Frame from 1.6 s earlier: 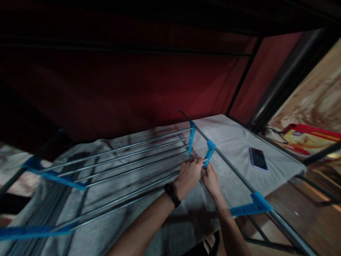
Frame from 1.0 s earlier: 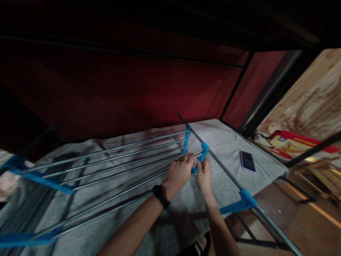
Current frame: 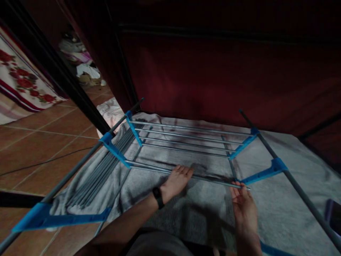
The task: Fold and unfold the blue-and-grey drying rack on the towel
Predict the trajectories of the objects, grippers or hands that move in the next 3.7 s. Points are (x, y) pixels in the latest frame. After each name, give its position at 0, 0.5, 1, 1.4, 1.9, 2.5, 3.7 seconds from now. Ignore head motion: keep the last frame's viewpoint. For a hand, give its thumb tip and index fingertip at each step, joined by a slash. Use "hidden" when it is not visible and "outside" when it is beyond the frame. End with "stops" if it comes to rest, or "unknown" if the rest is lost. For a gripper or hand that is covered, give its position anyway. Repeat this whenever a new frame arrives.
blue-and-grey drying rack: (189, 158) (189, 158) (189, 158) (189, 158) (192, 156) (197, 154) (190, 160)
grey metal rod: (188, 176) (181, 173) (181, 172) (181, 170) (181, 171) (186, 169) (180, 172)
left hand: (187, 176)/(192, 172) (155, 167)/(156, 167) (166, 170)/(166, 167) (184, 175)/(189, 169) (239, 181)/(240, 178) (246, 182)/(241, 179) (246, 184)/(244, 178)
right hand: (243, 186)/(241, 186) (242, 185)/(240, 185) (243, 178)/(240, 178) (241, 177)/(235, 177) (236, 182)/(233, 180) (243, 180)/(240, 173) (243, 181)/(239, 177)

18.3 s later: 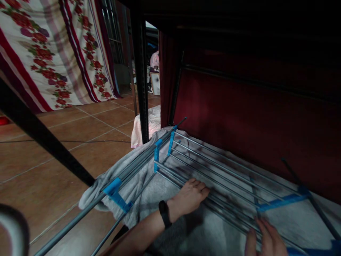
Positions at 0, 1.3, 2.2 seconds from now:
left hand: (203, 196)/(207, 196) (153, 147)/(160, 157) (155, 145)/(158, 154)
right hand: (249, 234)/(257, 218) (225, 211)/(224, 198) (162, 160)/(160, 154)

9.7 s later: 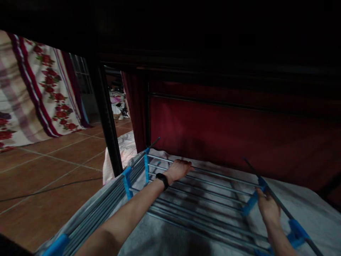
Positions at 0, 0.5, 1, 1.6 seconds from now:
blue-and-grey drying rack: (189, 201) (189, 201) (194, 200) (197, 199)
left hand: (192, 169)/(189, 170) (193, 169)/(189, 169) (185, 166)/(182, 164) (182, 165)/(179, 165)

